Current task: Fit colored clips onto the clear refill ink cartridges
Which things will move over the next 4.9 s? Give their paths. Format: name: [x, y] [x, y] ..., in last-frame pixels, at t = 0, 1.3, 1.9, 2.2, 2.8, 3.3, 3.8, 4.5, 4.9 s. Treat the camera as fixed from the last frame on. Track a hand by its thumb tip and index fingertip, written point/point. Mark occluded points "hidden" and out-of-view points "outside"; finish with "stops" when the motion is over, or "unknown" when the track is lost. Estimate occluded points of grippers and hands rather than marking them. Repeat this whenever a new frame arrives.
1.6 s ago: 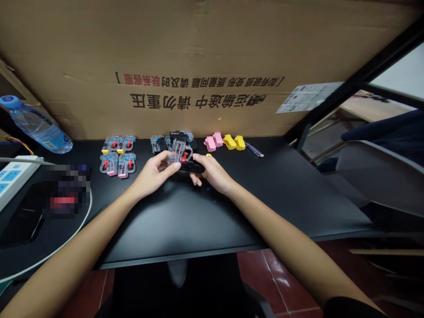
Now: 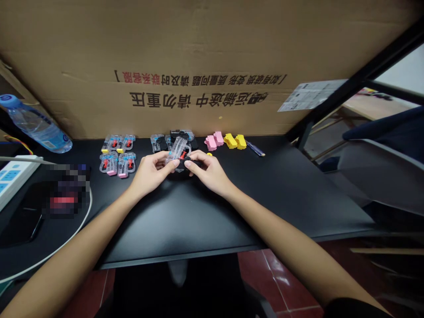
right hand: [184, 162]/[185, 165] [194, 150]/[195, 147] [181, 165]/[191, 161] [185, 161]/[193, 157] [190, 156]/[198, 144] [200, 145]/[209, 132] [193, 153]/[199, 137] [194, 151]/[195, 146] [188, 159]/[193, 158]

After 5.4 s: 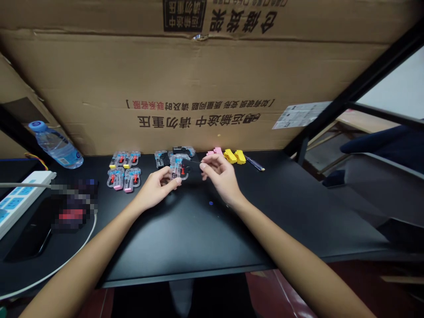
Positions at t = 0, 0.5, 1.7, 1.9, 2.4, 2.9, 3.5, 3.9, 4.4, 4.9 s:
clear cartridge with black clip: [178, 168] [179, 168] [181, 176] [182, 178] [180, 183] [177, 182] [177, 178] [181, 179] [183, 175] [183, 172]
left hand: [184, 179]/[180, 179] [184, 181]/[178, 181] [186, 190]/[176, 160] [187, 196]/[179, 164] [184, 197]/[180, 170] [181, 194]/[178, 171] [173, 186]/[178, 180] [171, 185]/[179, 184] [172, 183]/[177, 173] [174, 187]/[178, 170]
right hand: [198, 165]/[203, 163] [183, 182]/[193, 181] [185, 179]/[193, 178] [185, 178]/[193, 179] [187, 178]/[190, 183] [188, 181]/[186, 185] [188, 184]/[182, 183] [188, 184]/[182, 184] [185, 187]/[178, 177] [188, 184]/[182, 173]

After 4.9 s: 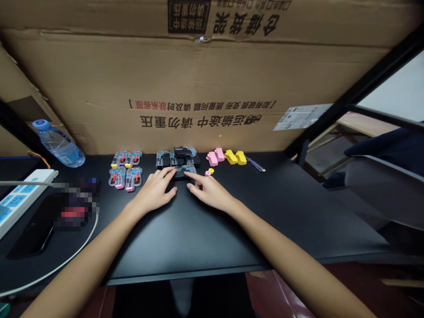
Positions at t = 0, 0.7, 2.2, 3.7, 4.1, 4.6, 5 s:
clear cartridge with pink base: [133, 178] [134, 179] [159, 193] hidden [152, 186] stops
pink clip: [212, 158] [212, 158] [228, 182] [210, 198] [210, 195] [205, 182] [192, 177]
small pink ring: hidden hidden [208, 174] [194, 186] [192, 188] [189, 188] [187, 189]
left hand: [175, 187]/[179, 170] [135, 162]/[138, 160] [161, 178]/[164, 179] [169, 179]/[173, 178] [188, 190]/[194, 184] [187, 190]/[191, 192] [185, 176]/[185, 175]
right hand: [189, 185]/[183, 173] [191, 181]/[185, 172] [221, 173]/[221, 175] [195, 186]/[195, 186] [204, 186]/[217, 187] [199, 185]/[195, 179] [191, 177]/[186, 164]

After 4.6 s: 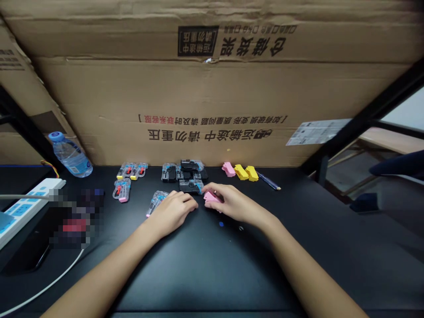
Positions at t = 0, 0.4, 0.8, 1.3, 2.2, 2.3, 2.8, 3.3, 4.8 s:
pink clip: [213, 200] [199, 193] [198, 193] [195, 194] [190, 192] [189, 192] [186, 190] [182, 194] [187, 204]
small pink ring: [196, 206] [193, 207] [193, 207] [193, 207] [193, 207] [193, 207] [192, 206] [197, 197] [190, 205]
left hand: [193, 207]/[197, 209] [192, 192]/[191, 191] [193, 191]/[194, 187] [194, 192]/[194, 188] [190, 192]/[187, 186] [190, 192]/[186, 186] [185, 191]/[181, 185] [181, 191]/[185, 184] [187, 200]/[191, 193]
right hand: [206, 202]/[202, 196] [198, 193]/[193, 179] [197, 192]/[192, 179] [194, 192]/[190, 181] [211, 188]/[206, 176] [212, 190]/[209, 182] [192, 207]/[191, 207] [197, 194]/[195, 198] [188, 203]/[189, 202]

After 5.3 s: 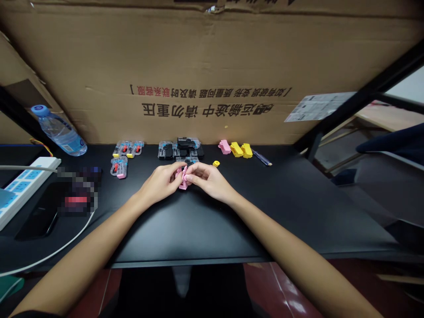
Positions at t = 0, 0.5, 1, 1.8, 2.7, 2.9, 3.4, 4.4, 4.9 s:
clear cartridge with pink base: hidden hidden hidden [155, 173] [155, 173] [155, 173] [155, 173] [161, 179] [172, 163]
pink clip: [183, 178] [184, 178] [185, 178] [184, 179] [190, 174] [188, 173] [186, 173] [192, 165] [192, 164]
left hand: [184, 174]/[188, 168] [183, 174]/[188, 168] [183, 174]/[190, 168] [183, 176]/[192, 169] [190, 171]/[186, 179] [189, 170]/[186, 177] [187, 168]/[182, 178] [167, 182]/[161, 174] [180, 161]/[179, 152]
right hand: [184, 177]/[186, 177] [183, 177]/[189, 175] [183, 177]/[187, 173] [182, 179]/[186, 176] [188, 170]/[192, 168] [188, 169]/[188, 166] [186, 170]/[186, 162] [192, 165]/[190, 158] [197, 163]/[190, 158]

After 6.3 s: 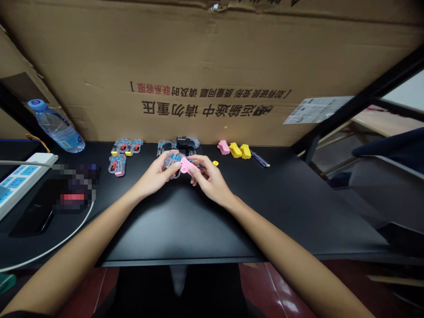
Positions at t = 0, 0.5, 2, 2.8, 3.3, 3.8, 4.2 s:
pink clip: [189, 167] [189, 165] [193, 167] [191, 168] [190, 169] [193, 168] [198, 165]
left hand: [185, 162]/[181, 153] [183, 163]/[177, 148] [184, 167]/[182, 153] [181, 169]/[181, 153] [181, 171]/[182, 154] [184, 171]/[183, 151] [178, 156]/[183, 153]

